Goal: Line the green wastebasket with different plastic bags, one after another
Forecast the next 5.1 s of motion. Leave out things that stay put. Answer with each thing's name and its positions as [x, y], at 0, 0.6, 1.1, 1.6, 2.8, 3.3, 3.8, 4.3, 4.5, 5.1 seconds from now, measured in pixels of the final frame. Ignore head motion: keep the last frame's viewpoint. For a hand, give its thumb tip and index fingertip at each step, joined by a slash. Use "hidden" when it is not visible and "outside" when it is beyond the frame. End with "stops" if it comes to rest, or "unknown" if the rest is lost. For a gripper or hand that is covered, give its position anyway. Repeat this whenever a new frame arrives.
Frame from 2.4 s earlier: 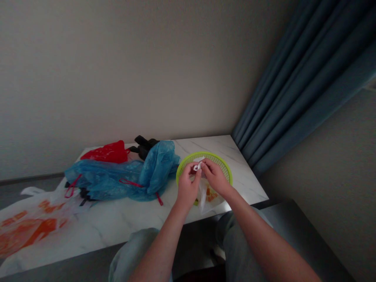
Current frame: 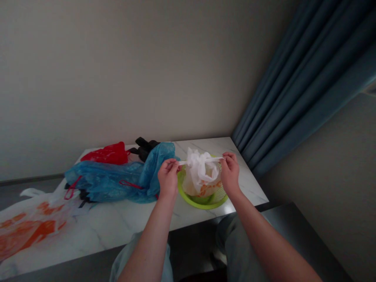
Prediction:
white plastic bag with orange print: [201, 175] [201, 169] [199, 169] [203, 183] outside outside stops
blue bag with red drawstring: [157, 164] [157, 164] [157, 164] [157, 164] [157, 164] [161, 172] [170, 168] [210, 212] hidden hidden
left hand: [180, 162]/[177, 162] [188, 164]/[182, 163] [202, 173]/[197, 165] [172, 172]/[164, 166] [100, 232]/[107, 206] [154, 195]/[153, 190] [152, 180]/[153, 181] [164, 178]/[161, 182] [176, 193]/[171, 198] [181, 215]/[173, 206]
right hand: [221, 159]/[220, 165] [215, 161]/[216, 165] [200, 176]/[197, 168] [232, 155]/[231, 159] [222, 159]/[223, 162] [224, 159]/[226, 161] [228, 156]/[229, 161] [194, 185]/[190, 177] [180, 222]/[174, 193] [180, 235]/[180, 234]

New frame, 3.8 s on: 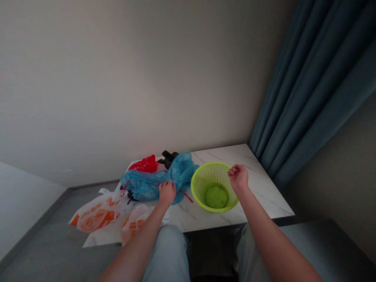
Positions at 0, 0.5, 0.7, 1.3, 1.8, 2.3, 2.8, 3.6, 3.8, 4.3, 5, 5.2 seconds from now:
blue bag with red drawstring: [180, 173] [180, 186] [173, 196] [175, 229] [181, 214] [184, 207] [173, 226] [206, 187] [217, 184] [231, 174] [213, 181] [211, 180]
left hand: [174, 185]/[175, 185] [178, 181]/[177, 185] [187, 193]/[185, 198] [190, 210]/[186, 204] [162, 211]/[161, 206] [141, 207]/[138, 200] [165, 224]/[170, 211] [155, 208]/[148, 191] [156, 192]/[160, 179] [194, 187]/[191, 178] [184, 201]/[186, 186] [182, 198]/[186, 187]
right hand: [236, 163]/[237, 167] [201, 188]/[199, 181] [189, 216]/[185, 193] [189, 225]/[189, 225] [207, 190]/[208, 198] [222, 186]/[223, 184] [188, 244]/[185, 229] [273, 164]/[272, 160] [285, 163]/[290, 159] [276, 165]/[280, 161] [245, 169]/[249, 165] [249, 168]/[256, 159]

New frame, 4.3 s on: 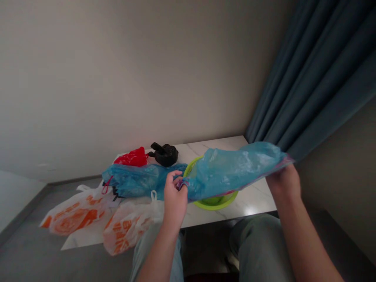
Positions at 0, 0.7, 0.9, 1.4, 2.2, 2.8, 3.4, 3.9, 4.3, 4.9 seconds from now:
blue bag with red drawstring: [229, 169] [210, 177] [209, 175] [203, 181] [199, 190] [210, 177] [210, 176] [210, 177] [208, 178] [207, 178]
left hand: [185, 184]/[182, 174] [175, 199]/[177, 182] [173, 196]/[177, 183] [173, 186]/[177, 189] [171, 187]/[176, 185] [192, 165]/[190, 167] [190, 163]/[192, 166] [185, 166]/[186, 167] [184, 189]/[186, 178] [185, 195]/[187, 195]
right hand: [279, 158]/[284, 154] [244, 163]/[248, 158] [249, 161]/[256, 152] [215, 192]/[208, 180] [221, 169]/[221, 174] [231, 155]/[234, 164] [224, 163]/[225, 167] [236, 163]/[236, 165] [239, 179]/[239, 172] [237, 179]/[238, 180]

